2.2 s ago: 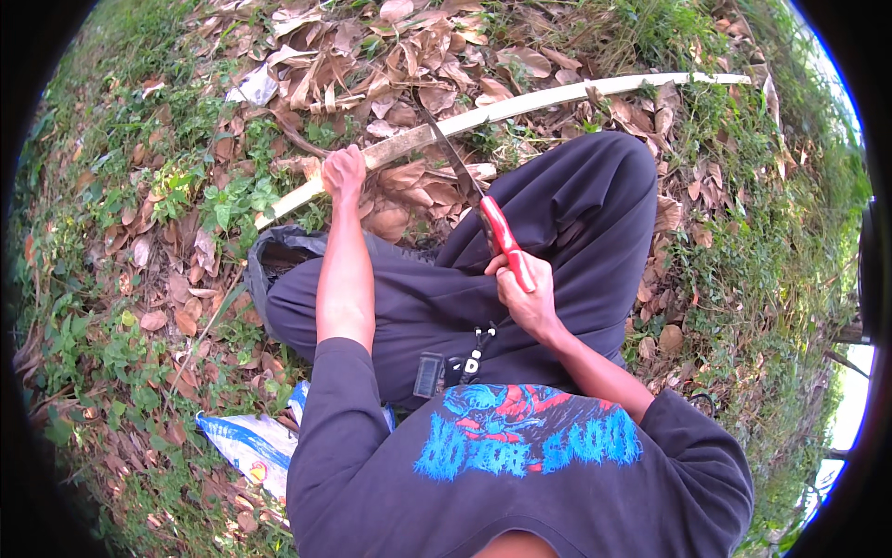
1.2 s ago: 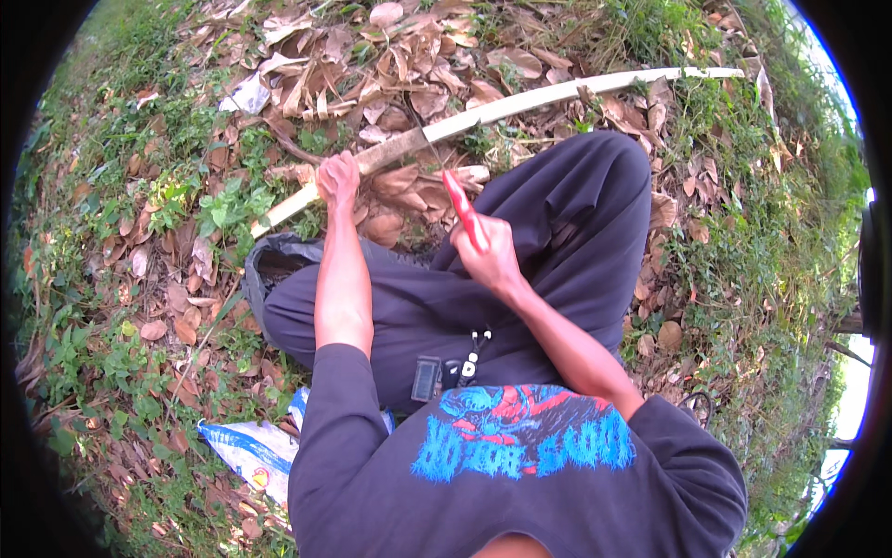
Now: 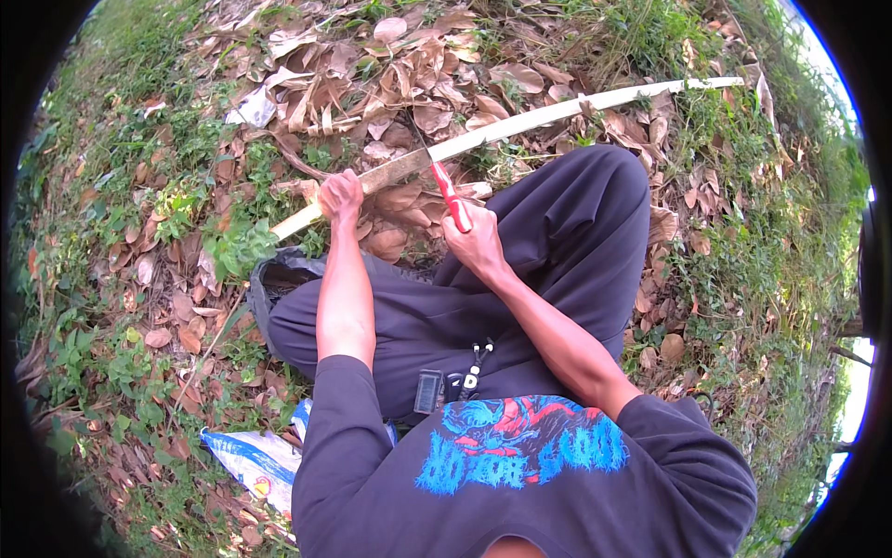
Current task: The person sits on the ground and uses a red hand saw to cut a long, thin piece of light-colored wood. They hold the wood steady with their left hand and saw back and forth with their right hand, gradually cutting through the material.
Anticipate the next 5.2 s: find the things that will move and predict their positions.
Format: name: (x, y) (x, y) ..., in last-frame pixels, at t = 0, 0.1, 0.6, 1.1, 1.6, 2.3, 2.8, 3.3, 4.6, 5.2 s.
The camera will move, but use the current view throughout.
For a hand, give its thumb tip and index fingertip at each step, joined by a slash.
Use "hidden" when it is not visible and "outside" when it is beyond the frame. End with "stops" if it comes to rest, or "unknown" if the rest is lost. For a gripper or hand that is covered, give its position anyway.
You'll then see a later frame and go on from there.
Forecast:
red-handled hand saw: (438, 170) (433, 169) (422, 221) (475, 218) (462, 214) (460, 208) (453, 216) (430, 176) stops
right hand: (444, 218)/(449, 222) (445, 217)/(447, 219) (451, 290)/(447, 284) (487, 288)/(483, 285) (477, 281)/(473, 280) (478, 274)/(469, 276) (467, 282)/(466, 282) (439, 225)/(447, 231) (454, 233)/(449, 231) (449, 228)/(447, 231)

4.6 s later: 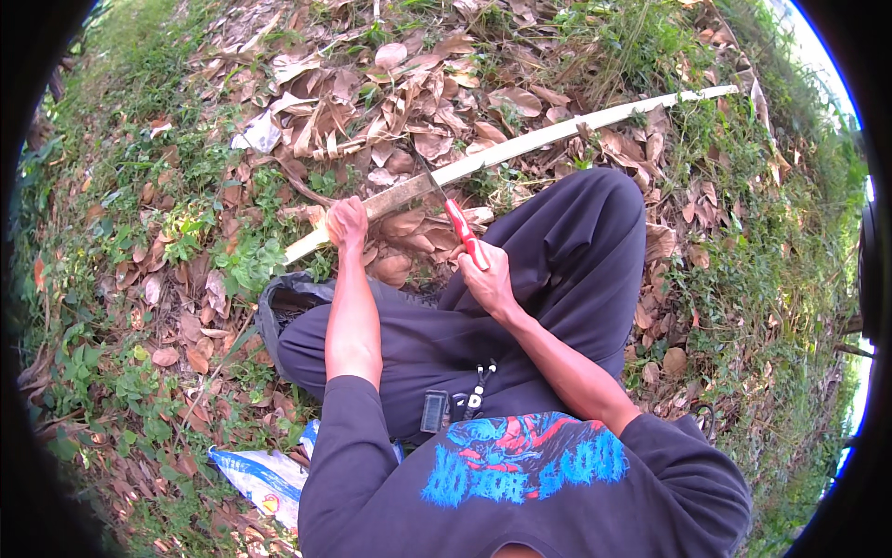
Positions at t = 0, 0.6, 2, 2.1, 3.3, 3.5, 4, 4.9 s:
red-handled hand saw: (447, 201) (444, 198) (451, 209) (451, 208) (484, 228) (482, 232) (510, 218) (480, 211)
left hand: (352, 199)/(351, 212) (351, 200)/(353, 211) (357, 198)/(356, 211) (358, 198)/(356, 211) (389, 203)/(364, 190) (381, 212)/(351, 196) (362, 204)/(336, 196) (375, 216)/(354, 202)
right hand: (462, 257)/(457, 256) (457, 252)/(455, 256) (463, 261)/(471, 264) (462, 259)/(470, 264) (496, 287)/(502, 299) (497, 288)/(503, 300) (519, 284)/(521, 292) (493, 273)/(497, 287)

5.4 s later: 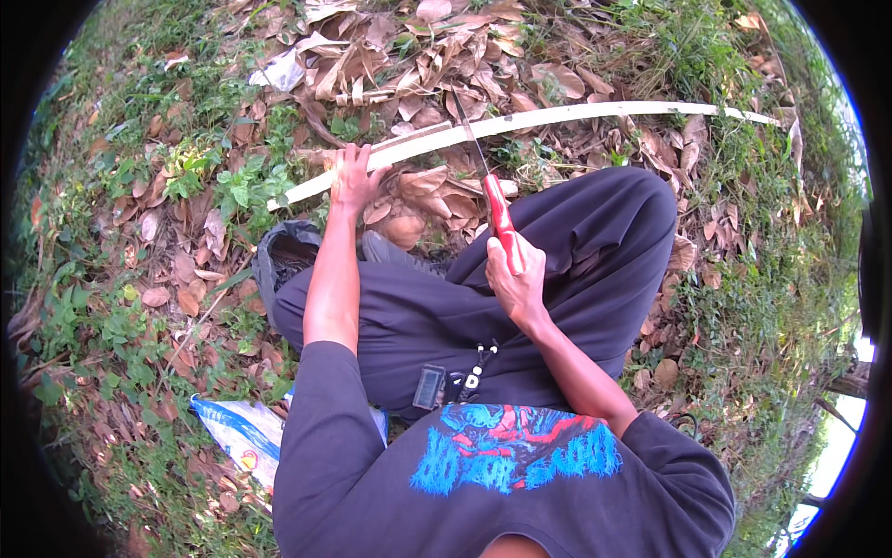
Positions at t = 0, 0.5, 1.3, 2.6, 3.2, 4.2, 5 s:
red-handled hand saw: (489, 179) (476, 183) (474, 188) (475, 199) (476, 199) (470, 187) (479, 204)
left hand: (387, 169)/(368, 148) (387, 167)/(369, 146) (399, 165)/(371, 143) (378, 144)/(362, 146) stops
right hand: (490, 242)/(494, 256) (478, 244)/(485, 253) (477, 245)/(483, 257) (477, 256)/(484, 272) (477, 258)/(483, 268) (475, 246)/(481, 260) (484, 263)/(489, 277)

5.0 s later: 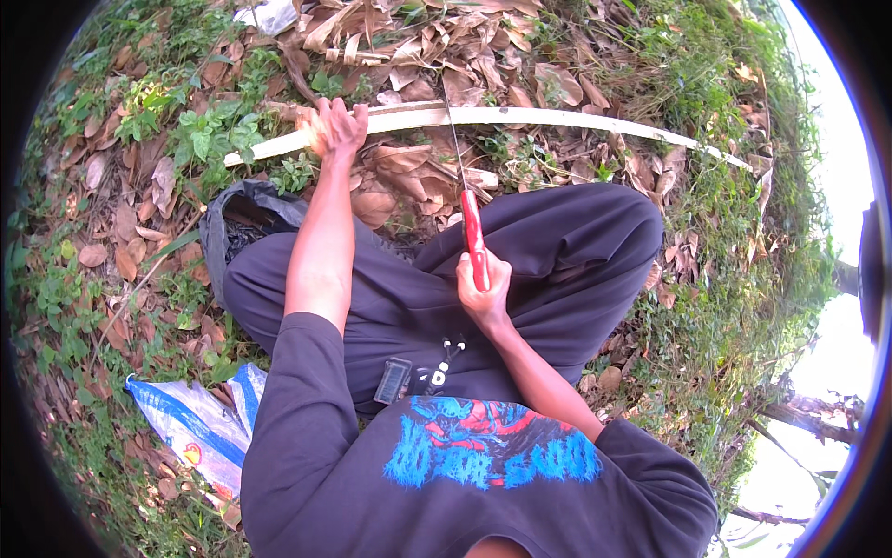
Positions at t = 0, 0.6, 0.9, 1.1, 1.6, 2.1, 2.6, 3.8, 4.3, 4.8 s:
red-handled hand saw: (466, 193) (475, 179) (457, 137) (465, 190) (459, 178) (467, 157) (465, 150) (461, 138) (463, 137) (470, 175)
right hand: (462, 255)/(464, 270) (470, 245)/(471, 257) (453, 197)/(455, 213) (459, 249)/(463, 265) (448, 250)/(450, 261) (469, 222)/(471, 236) (464, 207)/(467, 227) (457, 197)/(463, 216) (459, 196)/(462, 216) (468, 239)/(470, 254)

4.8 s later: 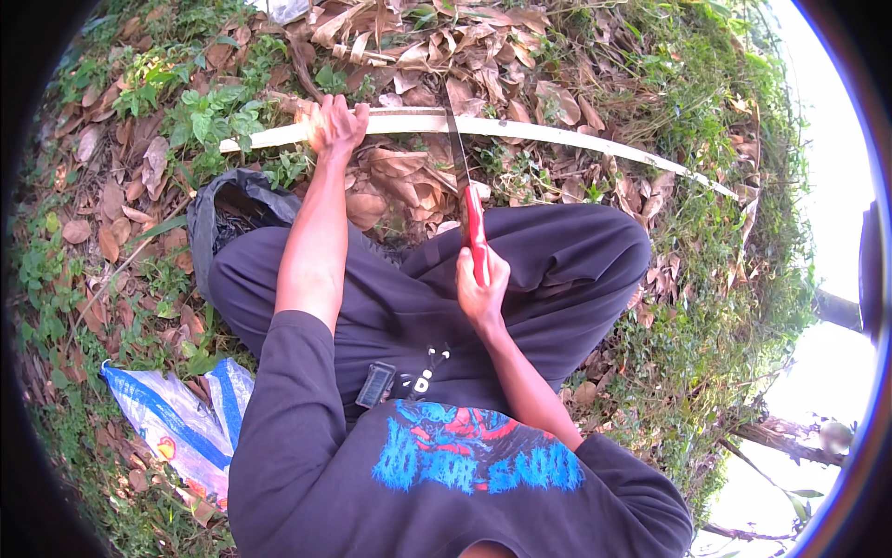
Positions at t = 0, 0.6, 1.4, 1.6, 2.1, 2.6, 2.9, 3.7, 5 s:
red-handled hand saw: (468, 186) (465, 180) (469, 202) (476, 202) (460, 180) (459, 159) (459, 175) (461, 187) (462, 172)
right hand: (460, 249)/(461, 264) (459, 242)/(460, 259) (460, 271)/(461, 285) (468, 270)/(464, 283) (450, 245)/(452, 262) (443, 222)/(444, 231) (446, 237)/(448, 251) (445, 249)/(451, 263) (452, 229)/(454, 244)

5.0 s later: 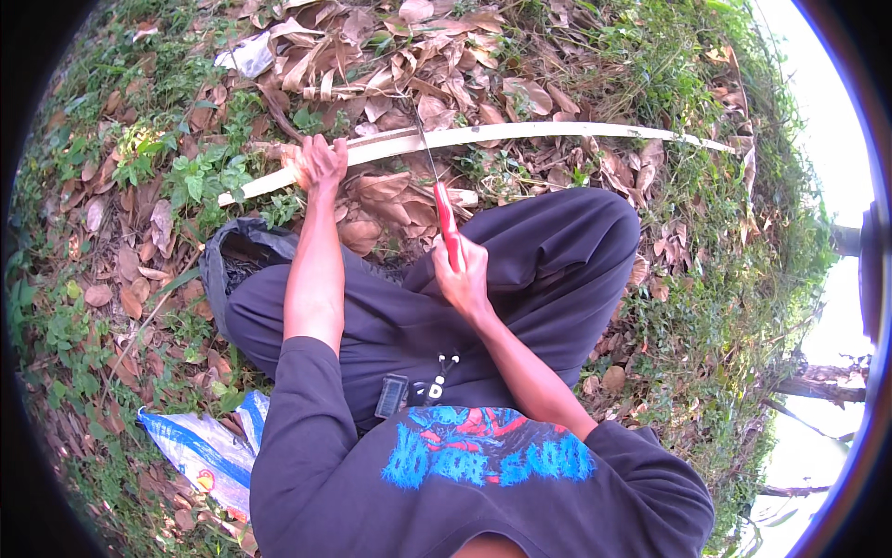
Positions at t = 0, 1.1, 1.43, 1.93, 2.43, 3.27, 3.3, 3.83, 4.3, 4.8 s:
red-handled hand saw: (438, 184) (432, 201) (453, 196) (431, 164) (437, 177) (437, 200) (439, 201) (447, 189) (442, 181) (447, 191)
right hand: (439, 239)/(444, 254) (428, 271)/(434, 283) (458, 259)/(462, 274) (436, 219)/(441, 233) (444, 231)/(448, 247) (450, 267)/(454, 281) (451, 270)/(457, 280) (464, 238)/(468, 258) (453, 231)/(458, 255) (454, 248)/(458, 269)

